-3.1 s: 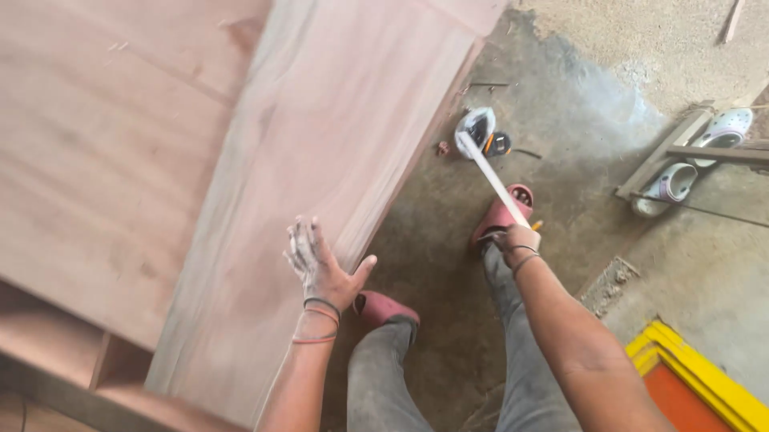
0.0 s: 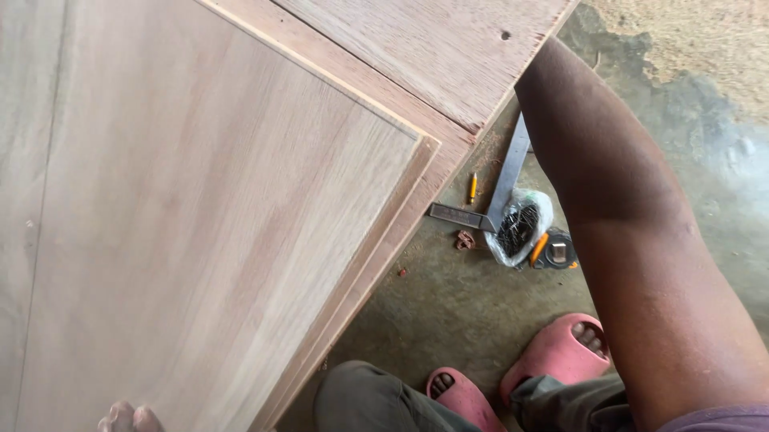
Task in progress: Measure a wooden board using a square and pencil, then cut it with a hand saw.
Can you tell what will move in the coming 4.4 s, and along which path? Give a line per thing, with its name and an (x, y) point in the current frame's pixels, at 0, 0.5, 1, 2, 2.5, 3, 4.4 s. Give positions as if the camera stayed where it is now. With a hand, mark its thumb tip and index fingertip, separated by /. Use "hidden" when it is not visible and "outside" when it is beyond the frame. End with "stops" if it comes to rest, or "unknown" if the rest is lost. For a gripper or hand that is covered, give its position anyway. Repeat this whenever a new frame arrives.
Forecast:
wooden board: hidden (156, 351) (161, 371) (186, 357) (56, 348) (11, 18) (83, 88)

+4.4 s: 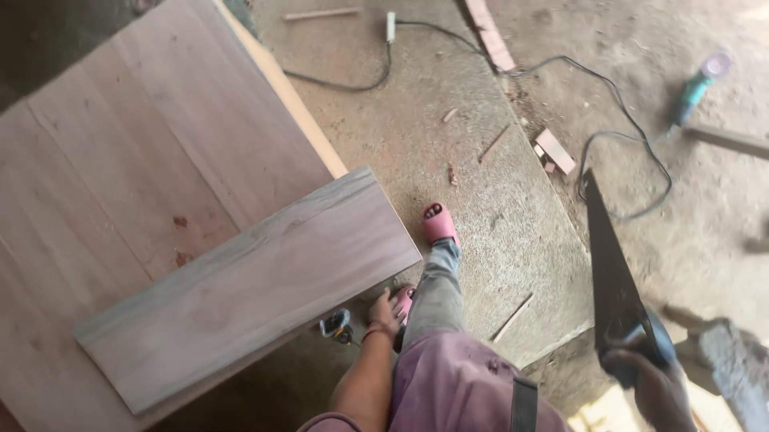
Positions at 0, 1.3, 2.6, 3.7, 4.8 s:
wooden board: (246, 290) (301, 254) (283, 253) (294, 247) (299, 246)
hand saw with black handle: (615, 288) (270, 114) (397, 230) (402, 219) (407, 226)
left hand: (385, 286)/(390, 288) (416, 244)/(414, 248) (416, 228)/(419, 244) (421, 211)/(417, 240) (419, 210)/(416, 241)
right hand: (632, 352)/(632, 349) (345, 58)/(338, 64) (383, 167)/(372, 161) (381, 155)/(368, 182) (390, 165)/(376, 190)

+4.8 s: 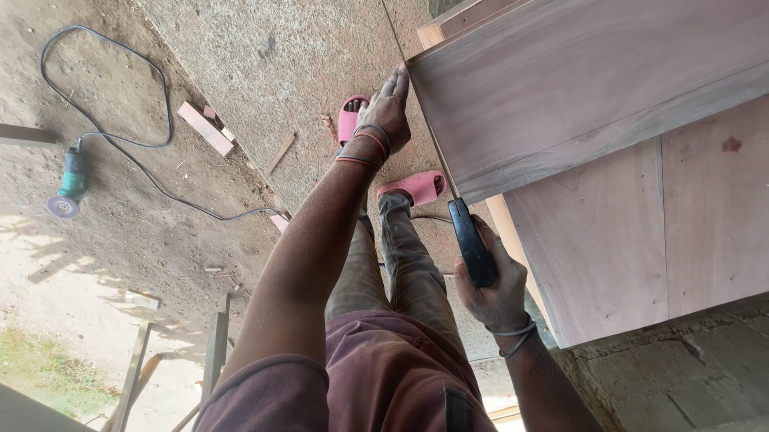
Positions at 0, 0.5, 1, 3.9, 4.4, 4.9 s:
hand saw with black handle: (435, 144) (454, 194) (431, 130) (457, 193) (419, 86) (455, 195)
right hand: (458, 258)/(479, 216) (484, 314)/(505, 275) (456, 244)/(478, 204) (488, 314)/(509, 277) (449, 203)/(464, 164) (480, 313)/(500, 275)

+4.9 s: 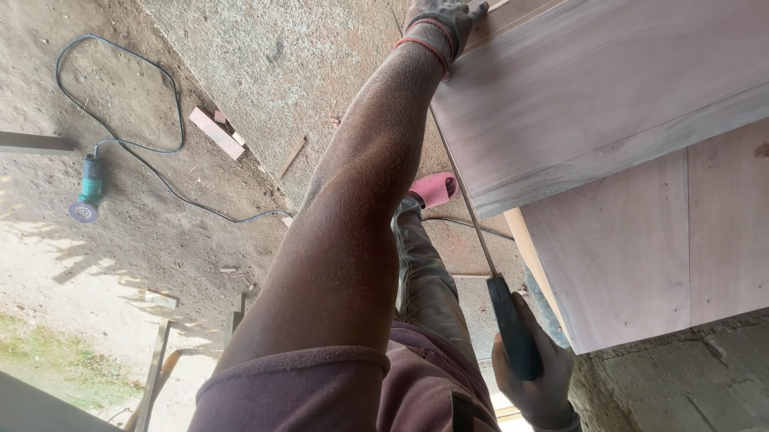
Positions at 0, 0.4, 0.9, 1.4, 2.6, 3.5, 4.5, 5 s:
hand saw with black handle: (470, 210) (427, 107) (466, 200) (444, 150) (476, 221) (434, 110) (461, 188) (427, 104)
right hand: (496, 332)/(518, 293) (452, 209)/(459, 169) (492, 320)/(513, 282) (472, 269)/(492, 230) (513, 352)/(535, 315) (467, 211)/(472, 169) (500, 309)/(511, 263) (452, 188)/(463, 151)

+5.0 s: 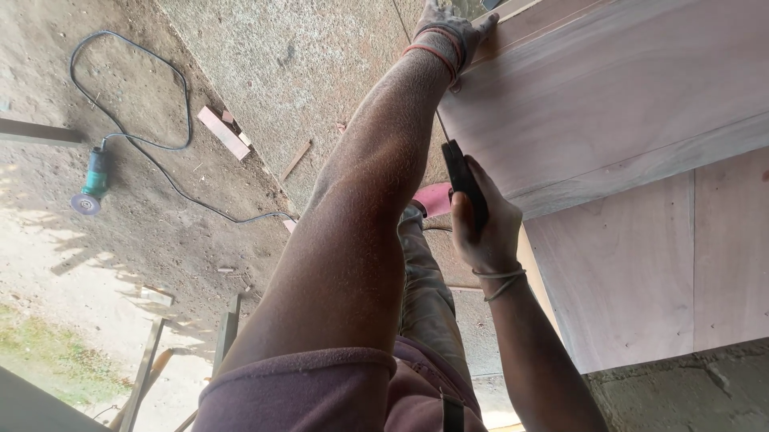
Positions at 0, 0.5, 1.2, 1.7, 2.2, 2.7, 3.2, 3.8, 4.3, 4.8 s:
hand saw with black handle: (439, 114) (476, 220) (482, 237) (446, 132) (446, 127) (486, 242) (445, 130) (438, 120) (478, 230) (458, 175)
right hand: (461, 199)/(472, 163) (517, 348)/(524, 304) (527, 375)/(533, 330) (477, 246)/(487, 204) (478, 235)/(487, 198) (534, 383)/(534, 337) (475, 241)/(488, 202) (463, 208)/(475, 172) (521, 356)/(529, 316) (494, 292)/(504, 250)

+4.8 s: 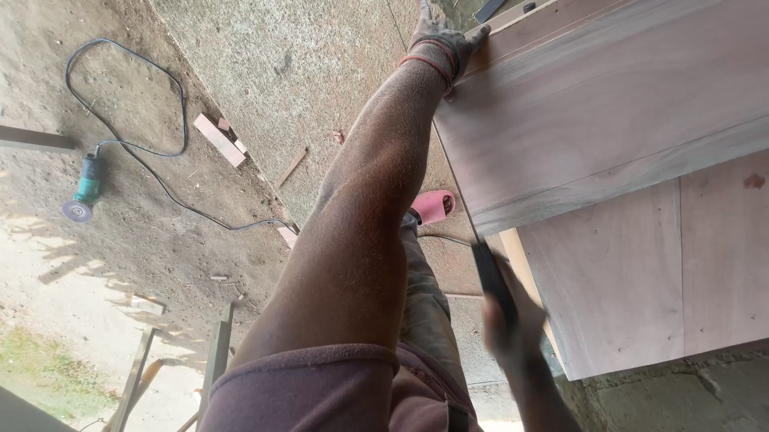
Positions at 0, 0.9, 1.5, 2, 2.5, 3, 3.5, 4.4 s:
hand saw with black handle: (455, 180) (482, 251) (455, 177) (436, 121) (477, 224) (459, 183) (437, 118) (440, 130)
right hand: (492, 294)/(501, 253) (531, 382)/(532, 340) (493, 291)/(502, 253) (457, 191)/(465, 157) (526, 355)/(528, 315) (495, 295)/(505, 257) (461, 190)/(465, 159) (467, 220)/(479, 186)

